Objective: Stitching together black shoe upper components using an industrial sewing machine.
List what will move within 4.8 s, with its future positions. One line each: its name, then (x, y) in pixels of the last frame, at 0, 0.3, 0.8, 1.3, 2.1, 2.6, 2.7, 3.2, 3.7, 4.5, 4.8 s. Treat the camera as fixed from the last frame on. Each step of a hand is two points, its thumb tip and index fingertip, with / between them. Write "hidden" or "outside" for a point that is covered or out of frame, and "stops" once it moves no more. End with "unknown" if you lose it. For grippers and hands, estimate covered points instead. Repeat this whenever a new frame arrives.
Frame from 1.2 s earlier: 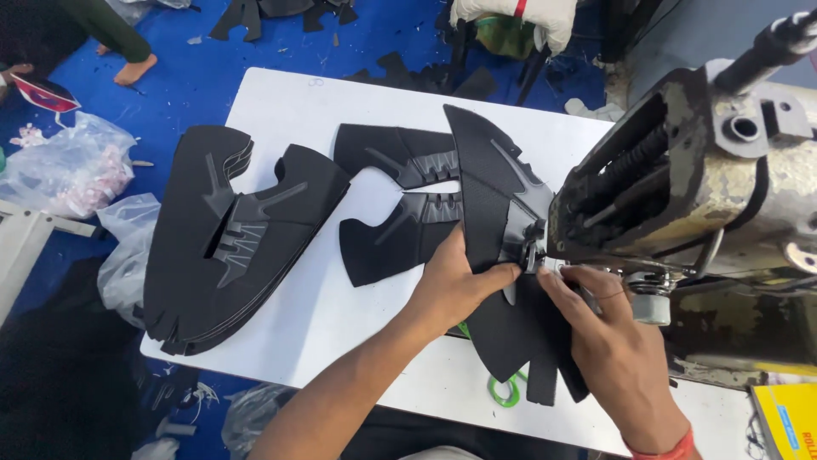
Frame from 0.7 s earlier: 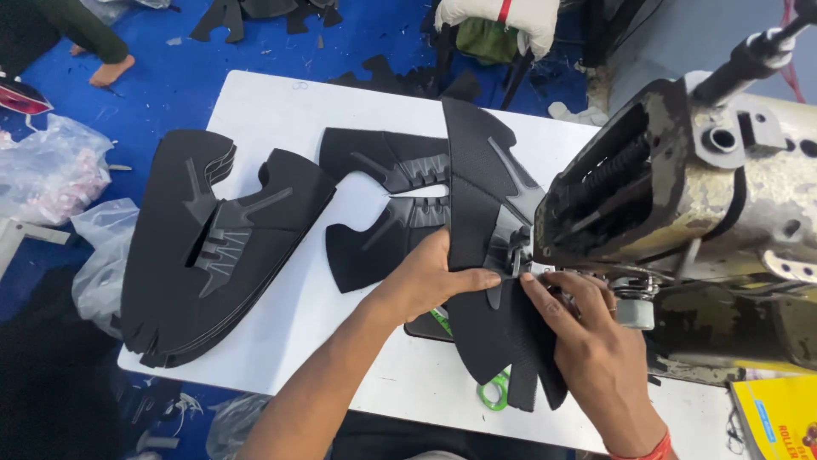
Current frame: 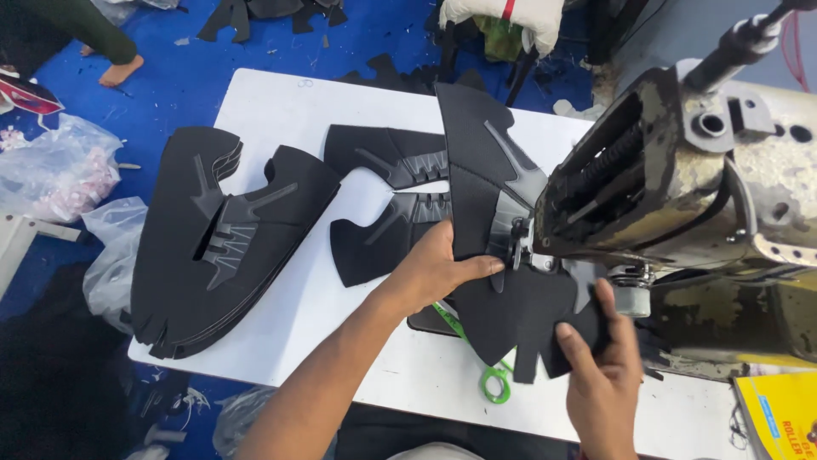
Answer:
black shoe upper with grey overlay: (498, 236) (502, 236) (506, 235) (508, 236) (505, 235) (505, 229) (505, 228) (480, 256) (468, 274) (503, 233) (502, 236)
left hand: (501, 264)/(475, 238) (504, 270)/(488, 226) (506, 268)/(498, 229) (511, 277)/(493, 209) (508, 280)/(504, 227) (506, 269)/(504, 225) (502, 263)/(499, 223) (506, 299)/(499, 270) (511, 296)/(511, 303) (495, 262)/(492, 245) (497, 271)/(475, 223)
right hand: (573, 329)/(584, 289) (552, 337)/(580, 302) (547, 337)/(569, 307) (547, 333)/(573, 308) (548, 337)/(572, 308) (552, 359)/(573, 327) (542, 360)/(568, 327) (621, 306)/(630, 285) (586, 278)/(595, 273) (552, 334)/(560, 308) (580, 342)/(585, 308)

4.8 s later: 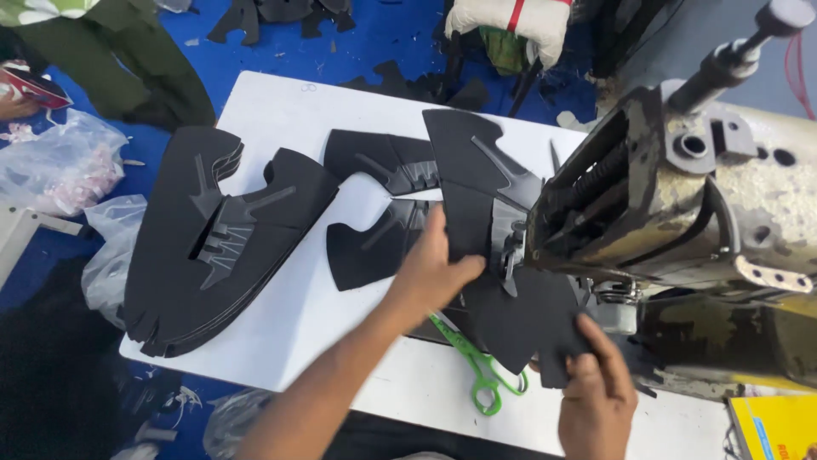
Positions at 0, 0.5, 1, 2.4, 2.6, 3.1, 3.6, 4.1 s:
black shoe upper with grey overlay: (495, 243) (497, 239) (491, 241) (459, 203) (425, 174) (465, 208) stops
left hand: (488, 278)/(467, 229) (513, 288)/(500, 243) (507, 292)/(504, 240) (482, 268)/(473, 210) (480, 264)/(471, 215) (439, 345)/(443, 335) (446, 357)/(445, 349) (453, 358)/(452, 350)
right hand: (569, 352)/(576, 318) (573, 338)/(578, 309) (566, 336)/(571, 308) (592, 270)/(601, 259) (553, 317)/(545, 310) (477, 388)/(477, 367) (478, 396)/(478, 376) (484, 395)/(486, 376)

